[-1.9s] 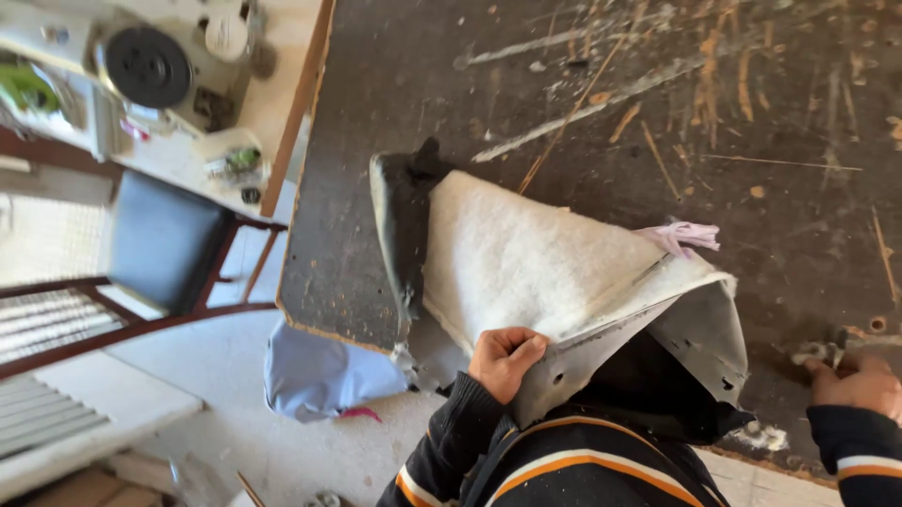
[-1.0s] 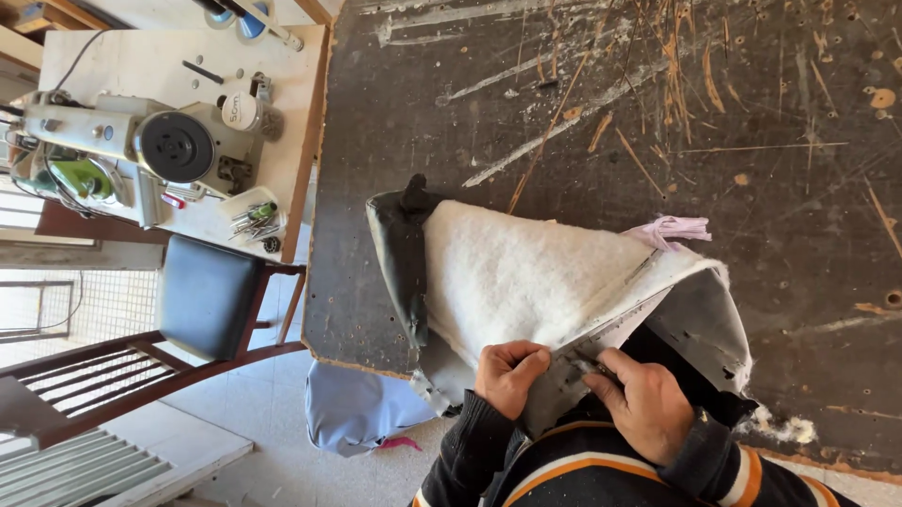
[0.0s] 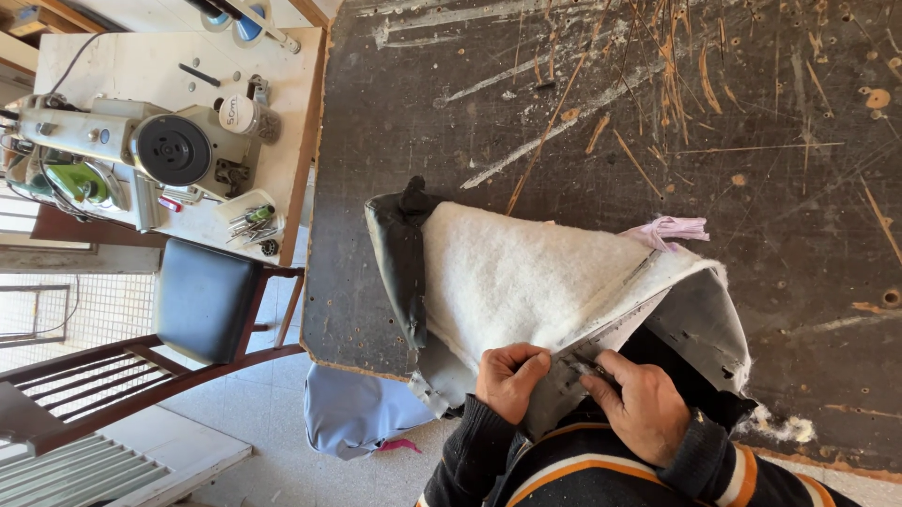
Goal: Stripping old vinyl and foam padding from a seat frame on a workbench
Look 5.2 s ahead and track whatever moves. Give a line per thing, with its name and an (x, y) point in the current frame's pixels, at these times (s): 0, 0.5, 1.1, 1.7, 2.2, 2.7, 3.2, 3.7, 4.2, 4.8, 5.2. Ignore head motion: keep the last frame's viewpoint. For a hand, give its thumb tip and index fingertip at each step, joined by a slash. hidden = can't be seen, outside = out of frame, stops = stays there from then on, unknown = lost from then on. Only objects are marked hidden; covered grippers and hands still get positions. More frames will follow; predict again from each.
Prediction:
small dark thread snips: (592, 368) (591, 364) (608, 348) (615, 352) (636, 360) (678, 337) hidden hidden hidden hidden hidden
left hand: (547, 356)/(553, 365) (550, 358)/(556, 368) (547, 360)/(554, 368) (555, 367)/(560, 372) (626, 381)/(618, 356) (478, 332)/(435, 298) (551, 375)/(553, 374) (552, 387)/(552, 387) (564, 377)/(562, 385) (577, 375)/(577, 387) (588, 395)/(586, 394)
right hand: (581, 378)/(593, 371) (585, 372)/(591, 382) (582, 365)/(607, 356) (589, 350)/(596, 372) (613, 429)/(615, 333) (669, 368)/(688, 323) (553, 373)/(573, 370) (563, 376)/(567, 383) (630, 378)/(616, 373) (599, 369)/(596, 381) (590, 403)/(590, 402)

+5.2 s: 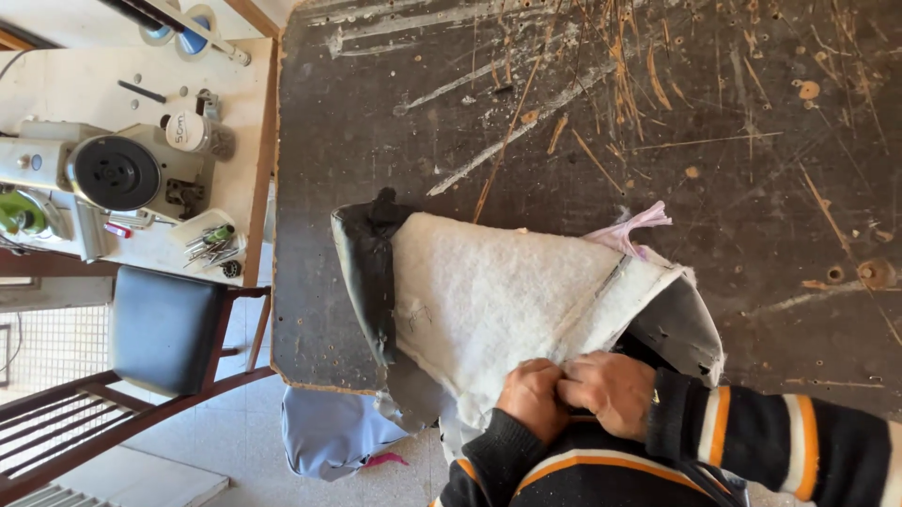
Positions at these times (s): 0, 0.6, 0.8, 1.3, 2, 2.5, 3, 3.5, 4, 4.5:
vinyl seat cover with white padding: (521, 310) (517, 309) (521, 309) (517, 309) (524, 303) (515, 307) (515, 308) (508, 305) stops
small dark thread snips: hidden hidden hidden hidden hidden (627, 401) (579, 351) (595, 363) (573, 364) (577, 368)
left hand: (564, 393)/(562, 392) (541, 386)/(552, 391) (552, 393)/(558, 393) (572, 394)/(569, 399) (531, 365)/(531, 362) (543, 425)/(535, 426) (550, 387)/(574, 396) (560, 381)/(567, 389) (576, 383)/(587, 379) (580, 382)/(587, 379)
right hand: (567, 401)/(566, 400) (558, 371)/(561, 387) (564, 392)/(574, 397) (558, 416)/(580, 408) (579, 375)/(577, 356) (661, 403)/(636, 400) (591, 360)/(583, 349) (596, 378)/(589, 356) (579, 367)/(577, 358) (585, 375)/(578, 356)

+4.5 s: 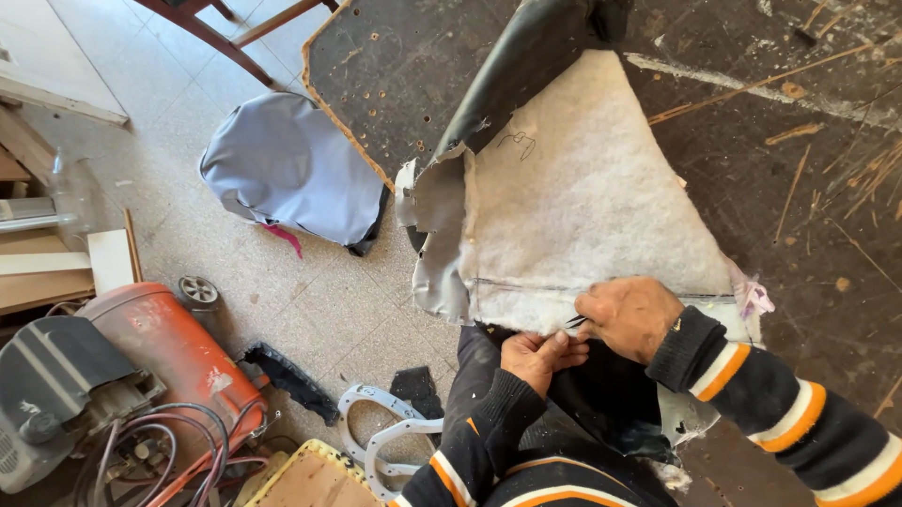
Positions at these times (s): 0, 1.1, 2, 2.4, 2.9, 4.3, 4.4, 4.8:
small dark thread snips: (579, 321) (642, 309) (614, 319) (603, 323) (573, 327) hidden hidden hidden
left hand: (568, 334)/(574, 336) (568, 333)/(576, 337) (560, 308)/(568, 320) (560, 313)/(564, 319) (565, 310)/(566, 319) (590, 306)/(598, 330) (591, 307)/(602, 339) (582, 303)/(593, 335)
right hand: (580, 333)/(591, 314) (608, 337)/(625, 316) (566, 313)/(570, 316) (580, 320)/(581, 310) (562, 334)/(565, 331) (593, 339)/(603, 346) (596, 338)/(602, 342) (698, 343)/(663, 323)

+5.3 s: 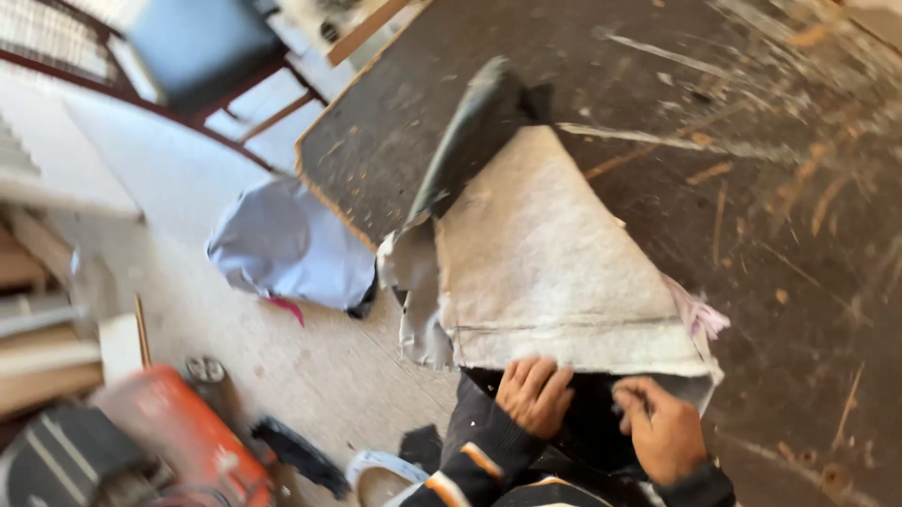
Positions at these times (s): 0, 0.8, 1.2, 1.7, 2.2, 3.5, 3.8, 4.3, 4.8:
vinyl seat cover with white padding: (550, 265) (544, 287) (545, 282) stops
small dark thread snips: hidden (658, 317) (612, 342) (607, 344) (606, 343) hidden (601, 373) stops
left hand: (571, 381)/(569, 374) (580, 337)/(579, 334) (585, 336)/(583, 328) (585, 333)/(582, 328) (580, 332)/(576, 329) (581, 333)/(581, 331) stops
right hand: (620, 395)/(614, 391) (637, 318)/(640, 308) (596, 338)/(598, 342) (591, 341)/(596, 341) (590, 338)/(593, 340) (610, 323)/(617, 329) (592, 336)/(599, 328) (604, 319)/(611, 332) (590, 363)/(597, 352)

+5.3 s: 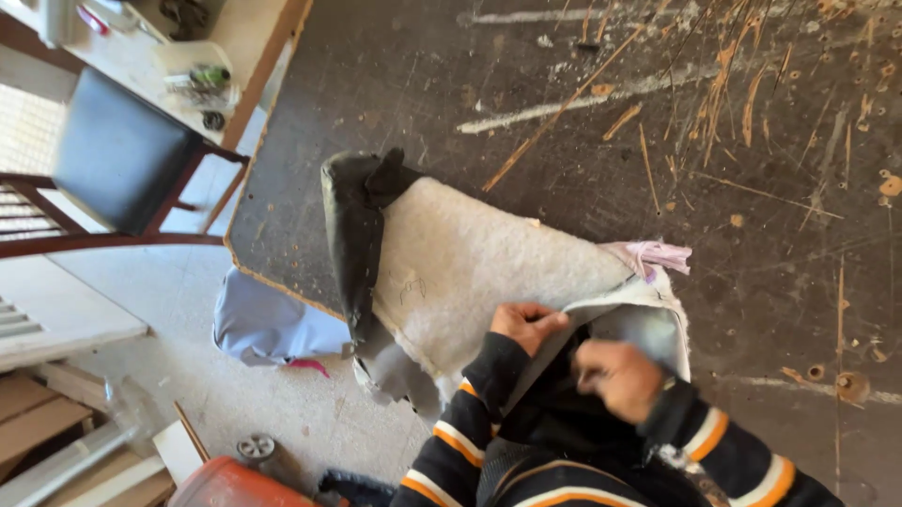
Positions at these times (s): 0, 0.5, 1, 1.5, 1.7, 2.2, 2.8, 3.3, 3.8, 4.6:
small dark thread snips: (584, 373) (595, 335) (588, 336) (585, 336) (585, 335) (583, 333) (580, 333) (565, 332) (596, 336) (611, 290)
left hand: (568, 319)/(562, 324) (558, 317)/(560, 324) (558, 315)/(561, 325) (559, 316)/(561, 325) (559, 316)/(560, 325) (557, 313)/(558, 324) (556, 312)/(557, 324) (555, 323)/(560, 321) (564, 341)/(560, 328) (576, 323)/(577, 325)
right hand: (587, 378)/(586, 383) (571, 339)/(580, 332) (567, 338)/(583, 332) (569, 341)/(583, 335) (569, 342)/(583, 336) (561, 334)/(577, 332) (556, 333)/(571, 332) (560, 334)/(568, 327) (582, 341)/(589, 333) (593, 291)/(607, 288)

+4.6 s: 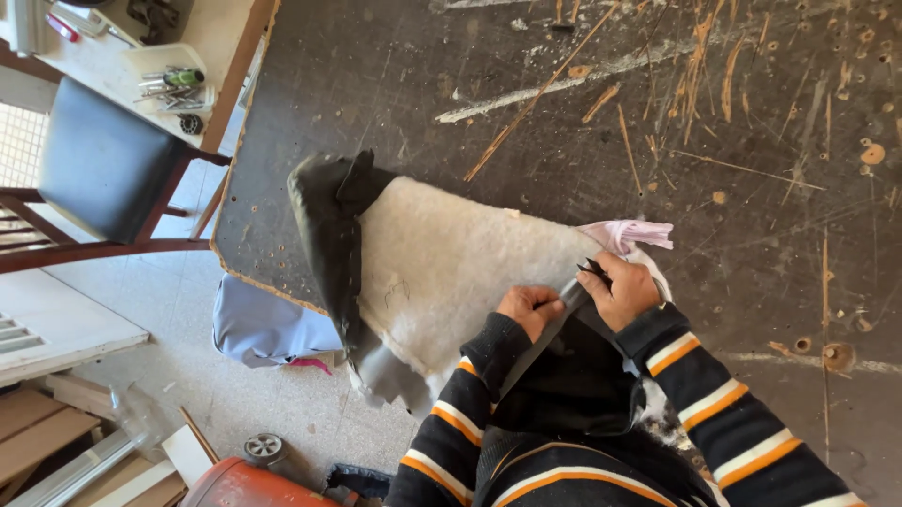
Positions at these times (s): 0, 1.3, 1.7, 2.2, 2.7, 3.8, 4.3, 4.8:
vinyl seat cover with white padding: (479, 289) (573, 347) (538, 330) (522, 313) (539, 327) stops
small dark thread snips: (595, 270) (809, 322) (739, 264) (752, 316) (694, 306) (636, 376) (632, 375) (625, 361)
left hand: (562, 305)/(564, 307) (555, 399)/(542, 378) (559, 349)/(517, 364) (557, 332)/(535, 354) (581, 352)/(583, 360) (590, 357)/(594, 368) (584, 354)/(586, 374) (575, 362)/(581, 371)
right hand: (577, 273)/(591, 269) (767, 310)/(760, 313) (717, 269)/(713, 278) (730, 291)/(739, 286) (674, 316)/(667, 311) (611, 370)/(631, 373) (607, 371)/(624, 370) (612, 366)/(618, 366)

